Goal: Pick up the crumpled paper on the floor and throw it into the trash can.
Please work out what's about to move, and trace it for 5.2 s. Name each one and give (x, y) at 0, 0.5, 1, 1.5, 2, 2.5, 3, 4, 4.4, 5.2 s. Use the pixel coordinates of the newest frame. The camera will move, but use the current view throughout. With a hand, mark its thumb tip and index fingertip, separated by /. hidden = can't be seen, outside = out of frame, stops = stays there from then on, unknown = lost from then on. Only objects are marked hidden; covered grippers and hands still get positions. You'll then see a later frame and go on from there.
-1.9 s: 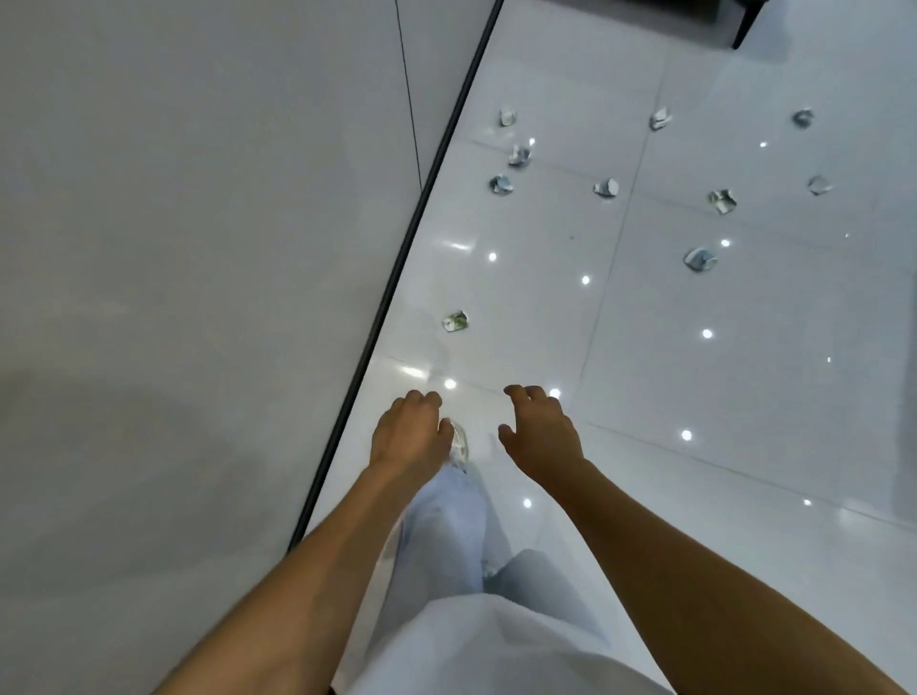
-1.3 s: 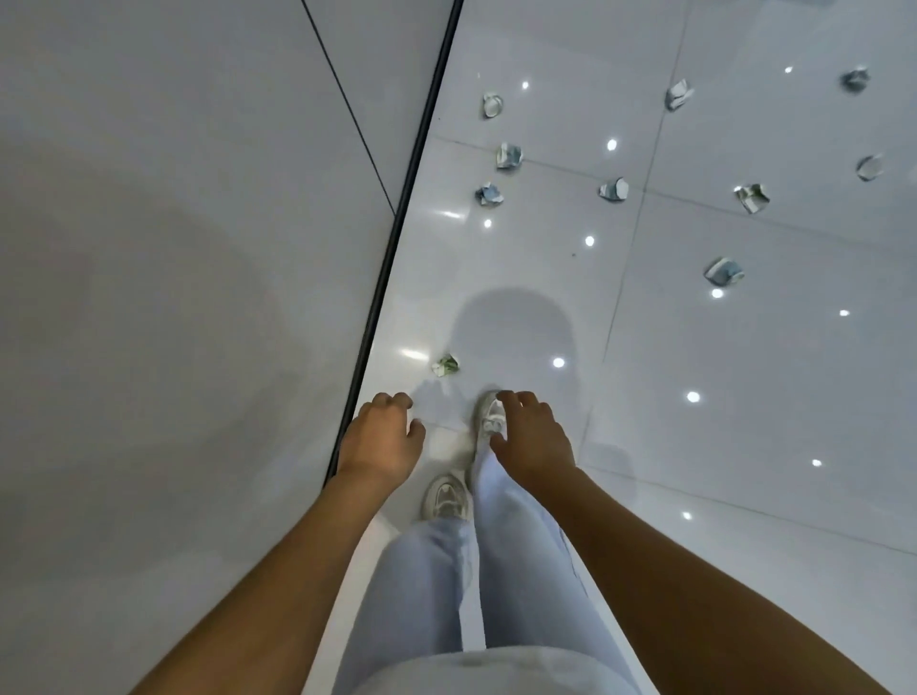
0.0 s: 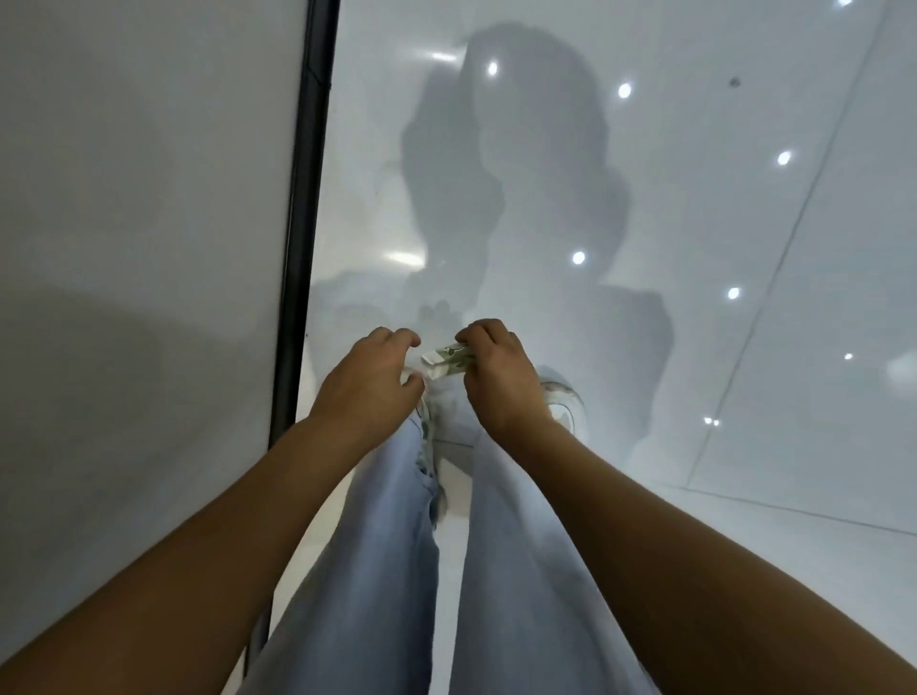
crumpled green paper cup: (449, 360) (589, 417) outside outside outside outside outside hidden hidden outside
left hand: (420, 364)/(418, 330) (636, 457)/(658, 385) unknown
right hand: (482, 367)/(461, 338) (787, 532)/(737, 305) unknown

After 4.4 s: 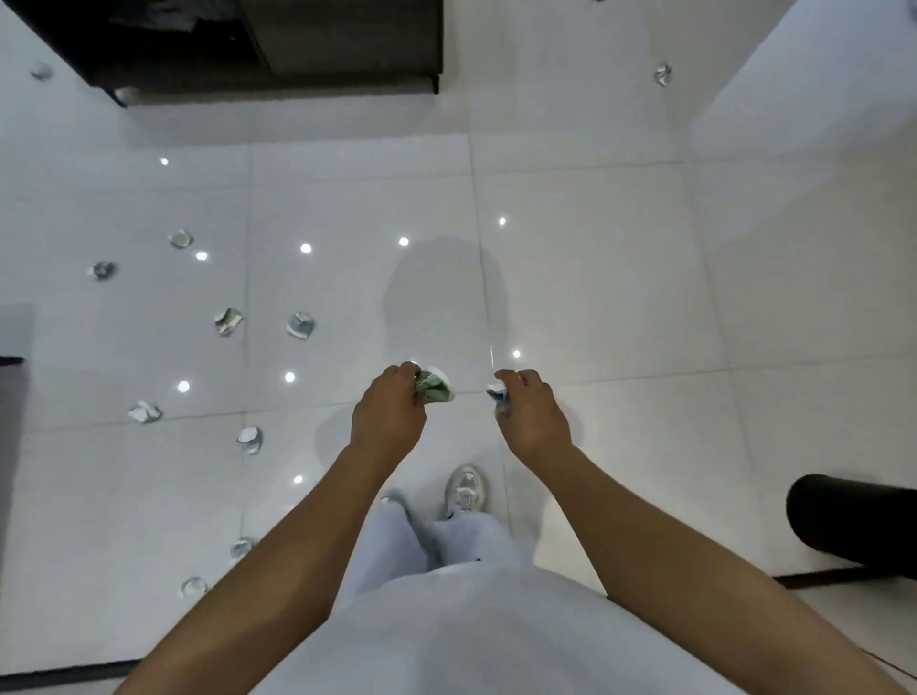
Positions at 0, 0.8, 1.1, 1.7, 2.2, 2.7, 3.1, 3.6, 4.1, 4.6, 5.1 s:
crumpled green paper cup: (433, 385) (650, 344) (748, 385) (877, 469) outside (881, 484) (871, 511) (893, 541) (893, 541) hidden hidden
crumpled blue and white paper cup: (497, 391) (789, 366) (906, 438) outside outside outside outside hidden hidden hidden hidden
left hand: (410, 393)/(415, 376) (745, 306)/(751, 304) (897, 355)/(904, 358) outside outside outside outside outside outside outside (720, 412)/(686, 413)
right hand: (505, 404)/(499, 372) (791, 378)/(807, 351) (909, 448)/outside outside outside outside outside outside outside outside (755, 395)/(722, 370)

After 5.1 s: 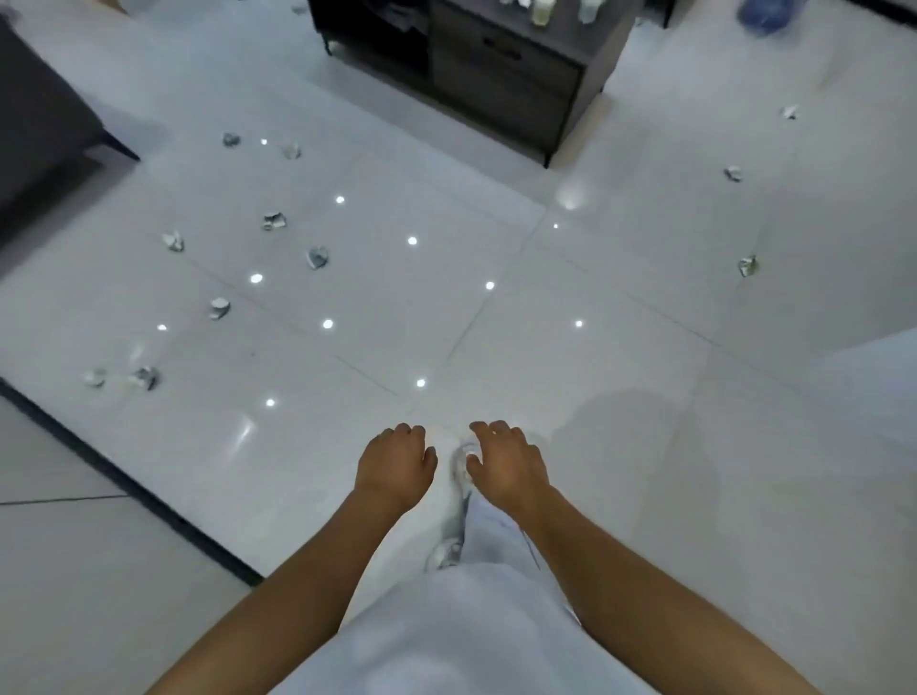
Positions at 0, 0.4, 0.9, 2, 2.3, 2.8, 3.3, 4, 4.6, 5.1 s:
flattened blue and white paper cup: (145, 377) (145, 377) (145, 377) (145, 377) (145, 377) (145, 377) (107, 381) (32, 379) (64, 409) (25, 373)
crushed white and blue paper cup: (95, 377) (95, 377) (95, 377) (95, 377) (95, 377) (95, 377) (95, 377) (95, 377) (82, 385) (56, 349)
left hand: (431, 439)/(419, 432) (298, 353)/(293, 359) (118, 335)/(124, 348) outside outside (78, 398)/(80, 400) (82, 383)/(82, 387) (28, 377)/(25, 380) (59, 410)/(59, 409) (17, 375)/(20, 372)
right hand: (471, 449)/(473, 420) (341, 343)/(340, 322) (169, 304)/(168, 293) outside outside (138, 387)/(119, 378) (113, 384)/(96, 373) (63, 376)/(45, 361) (96, 392)/(77, 389) (62, 354)/(48, 353)

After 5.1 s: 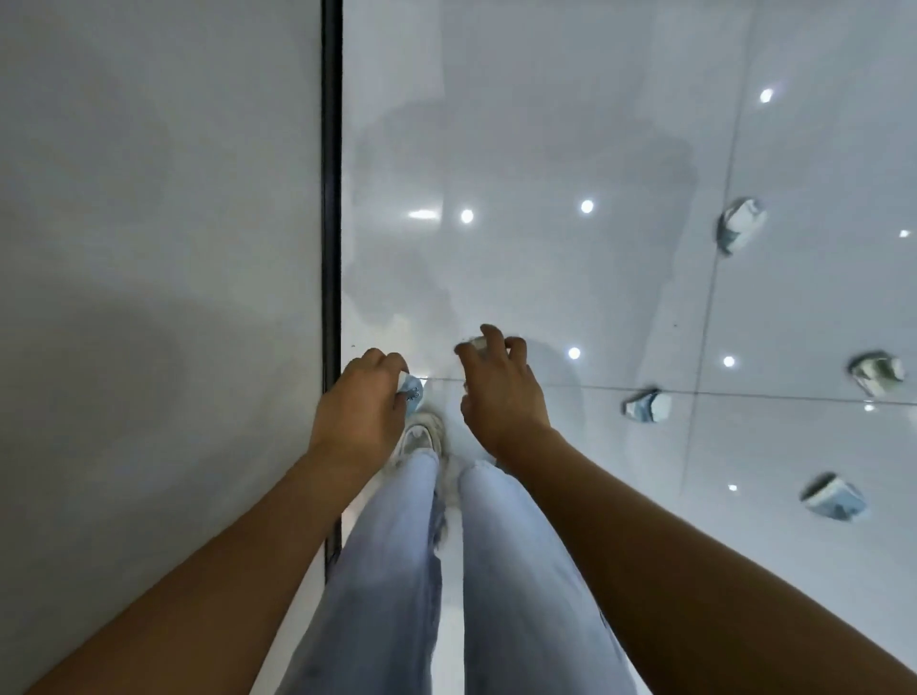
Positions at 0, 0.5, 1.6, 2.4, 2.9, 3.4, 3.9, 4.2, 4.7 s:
flattened blue and white paper cup: (410, 391) hidden hidden hidden outside outside outside outside outside
crushed white and blue paper cup: (477, 345) outside hidden outside outside outside outside outside hidden
right hand: (479, 391)/(463, 344) outside unknown

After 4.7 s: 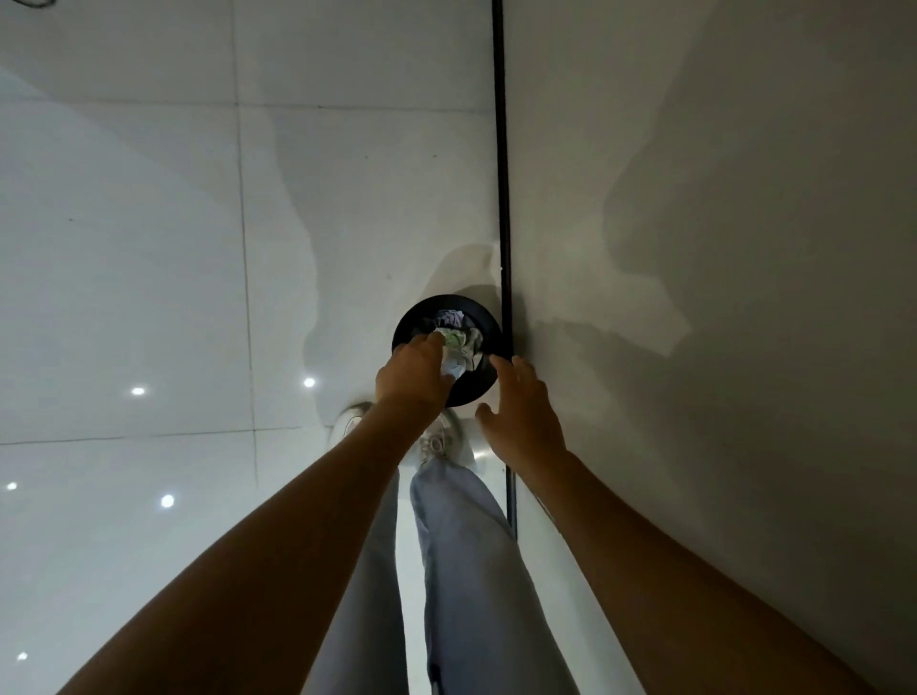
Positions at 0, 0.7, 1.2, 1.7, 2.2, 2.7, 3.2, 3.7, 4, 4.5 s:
left hand: (450, 371)/(440, 339) (209, 605)/(201, 579) outside outside outside outside outside outside outside outside
right hand: (475, 400)/(494, 350) (222, 584)/(194, 527) outside outside outside outside outside outside outside outside

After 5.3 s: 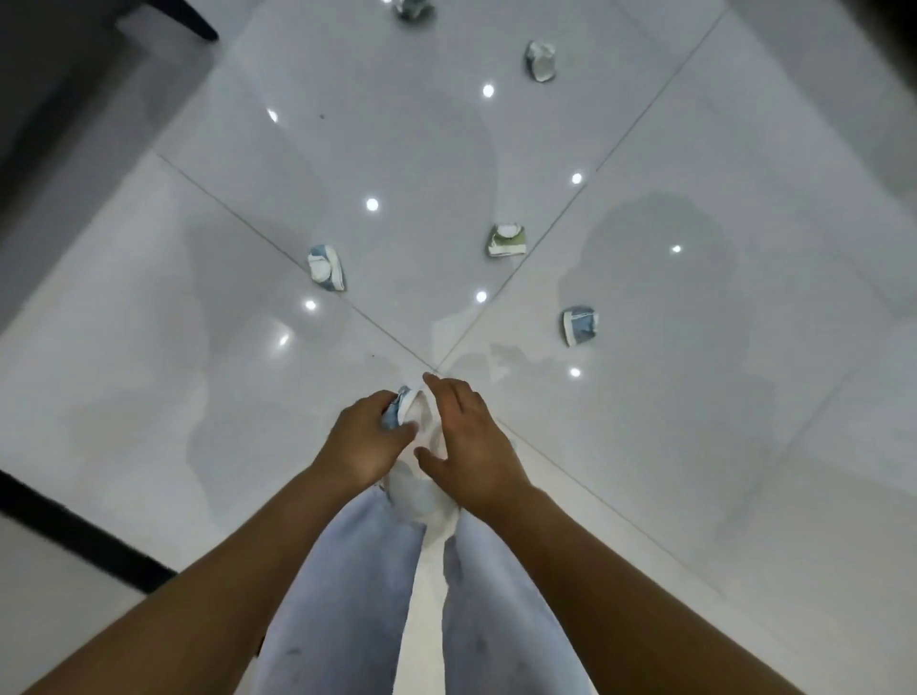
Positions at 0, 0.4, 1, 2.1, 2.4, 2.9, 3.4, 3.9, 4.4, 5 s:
crushed blue paper cup with white base: (403, 408) (490, 339) (538, 297) (754, 294) outside hidden outside outside outside outside
flattened blue paper cup with white rim: (579, 325) (579, 325) (579, 325) (785, 349) outside outside outside outside outside outside
left hand: (421, 415)/(411, 407) (494, 346)/(487, 349) (538, 300)/(532, 299) (756, 301)/(727, 290) outside unknown
right hand: (403, 438)/(425, 369) (587, 369)/(612, 329) (584, 331)/(602, 301) (799, 401)/(803, 312) outside outside outside outside outside outside

